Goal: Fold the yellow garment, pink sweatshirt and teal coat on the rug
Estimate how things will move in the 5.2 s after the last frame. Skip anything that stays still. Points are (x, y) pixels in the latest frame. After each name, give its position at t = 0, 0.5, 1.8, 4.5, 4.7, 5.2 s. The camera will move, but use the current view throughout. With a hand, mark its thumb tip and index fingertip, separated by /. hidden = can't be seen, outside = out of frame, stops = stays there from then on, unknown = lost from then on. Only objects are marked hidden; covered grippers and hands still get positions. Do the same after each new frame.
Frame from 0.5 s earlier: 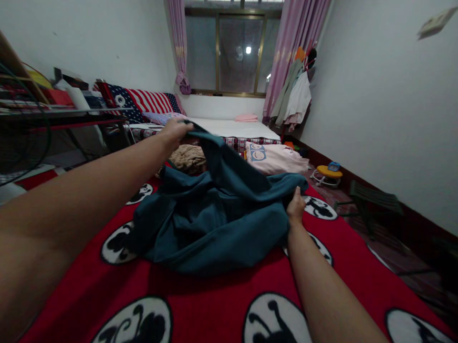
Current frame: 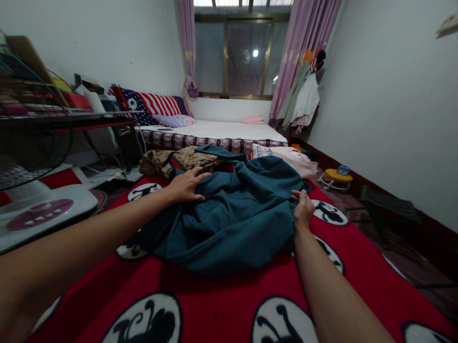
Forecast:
teal coat: (225, 214) (224, 210) (211, 220) (217, 251) (222, 242) (221, 244)
left hand: (203, 198)/(210, 176) (198, 146)/(191, 131) (155, 201)/(158, 190) (156, 199)/(160, 186) (187, 194)/(187, 174) (194, 193)/(193, 189)
right hand: (304, 188)/(291, 192) (299, 188)/(288, 194) (294, 189)/(285, 195) (281, 211)/(279, 206) (267, 194)/(273, 172) (262, 177)/(263, 179)

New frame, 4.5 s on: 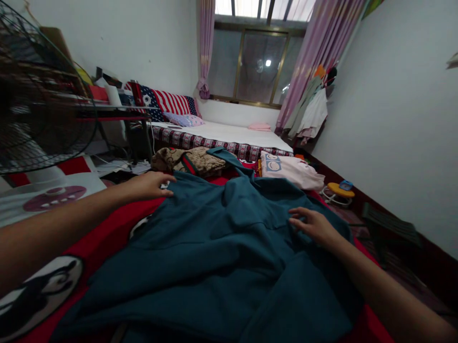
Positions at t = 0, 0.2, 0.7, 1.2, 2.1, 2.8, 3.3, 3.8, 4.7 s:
teal coat: (225, 252) (228, 245) (227, 246) (226, 240) (224, 211) (233, 216) (238, 215) (236, 221) (237, 222)
left hand: (170, 196)/(175, 184) (198, 194)/(199, 175) (205, 194)/(203, 190) unknown
right hand: (289, 220)/(287, 215) (275, 202)/(282, 181) (271, 185)/(271, 187) (273, 174)/(284, 160) (300, 160)/(300, 159) (323, 262)/(331, 237) (336, 270)/(320, 262) (350, 260)/(337, 259) (273, 204)/(272, 208)

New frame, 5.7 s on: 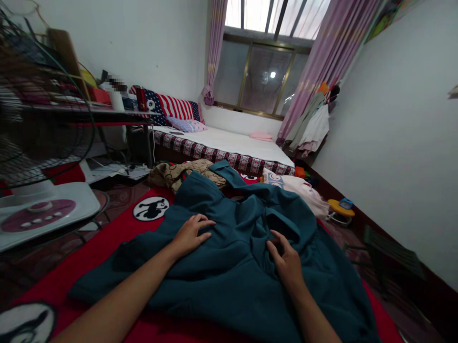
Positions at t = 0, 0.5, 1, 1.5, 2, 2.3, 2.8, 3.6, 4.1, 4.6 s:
teal coat: (236, 252) (240, 252) (242, 253) (238, 254) (239, 262) (245, 275) (238, 266) stops
left hand: (210, 233)/(216, 224) (209, 231)/(214, 225) (209, 230)/(211, 229) (208, 231)/(212, 228) (222, 247)/(228, 241) outside (210, 194)/(215, 180) (201, 173)/(201, 173) (242, 227)/(245, 220) (232, 217)/(229, 201)
right hand: (269, 241)/(270, 231) (264, 249)/(262, 239) (268, 255)/(269, 237) (279, 236)/(274, 222) outside outside (277, 250)/(275, 238) (280, 250)/(281, 239) (283, 250)/(283, 240) (284, 251)/(283, 242)

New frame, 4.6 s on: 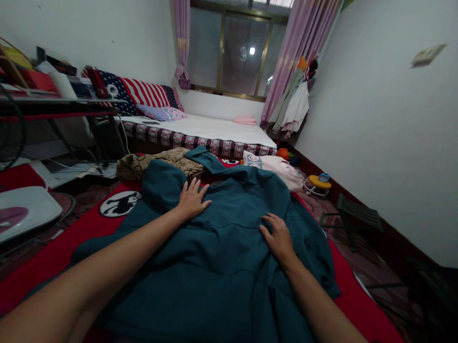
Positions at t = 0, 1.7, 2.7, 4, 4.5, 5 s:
teal coat: (222, 243) (213, 242) (208, 215) (203, 258) (210, 254) (214, 245)
left hand: (211, 201)/(208, 186) (194, 182)/(198, 165) (178, 221)/(182, 226) (128, 230)/(124, 228) (217, 250)/(225, 227) (221, 249)/(227, 230)
right hand: (262, 225)/(262, 218) (289, 200)/(281, 187) (211, 239)/(206, 240) (312, 253)/(306, 250) (267, 244)/(266, 227) (281, 185)/(283, 177)

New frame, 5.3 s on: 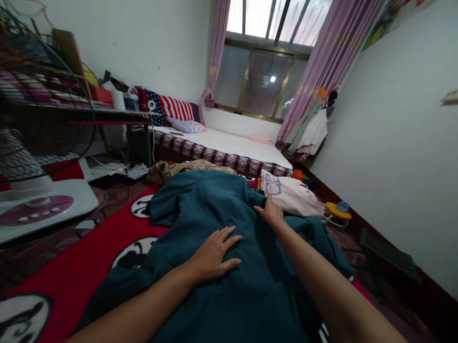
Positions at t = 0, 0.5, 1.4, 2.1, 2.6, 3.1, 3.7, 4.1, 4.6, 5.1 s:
teal coat: (225, 252) (226, 250) (230, 268) (227, 275) (226, 283) (230, 269) (237, 261) (232, 260) (229, 262) (234, 268)
left hand: (239, 262)/(242, 238) (234, 243)/(235, 226) (231, 256)/(235, 237) (132, 292)/(126, 285) (95, 330)/(114, 300) unknown
right hand: (256, 207)/(265, 197) (262, 201)/(274, 187) (323, 338)/(331, 294) (337, 324)/(328, 301) unknown

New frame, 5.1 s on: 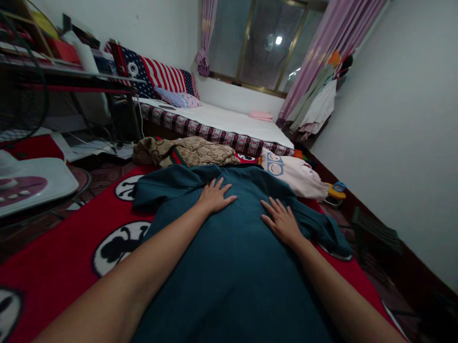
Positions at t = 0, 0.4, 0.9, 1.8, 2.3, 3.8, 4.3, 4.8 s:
teal coat: (233, 248) (231, 246) (227, 243) (227, 242) (226, 244) (224, 236) stops
left hand: (237, 196)/(231, 184) (237, 196)/(230, 184) (211, 181)/(208, 162) (215, 184)/(216, 178) (214, 186)/(216, 180) (200, 177)/(185, 153) (198, 167)/(190, 146) (210, 165)/(201, 157)
right hand: (263, 214)/(263, 202) (257, 204)/(261, 195) (261, 201)/(267, 191) (263, 202)/(272, 192) (262, 202)/(269, 193) (262, 202)/(266, 194) (259, 203)/(262, 195) (264, 200)/(272, 192)

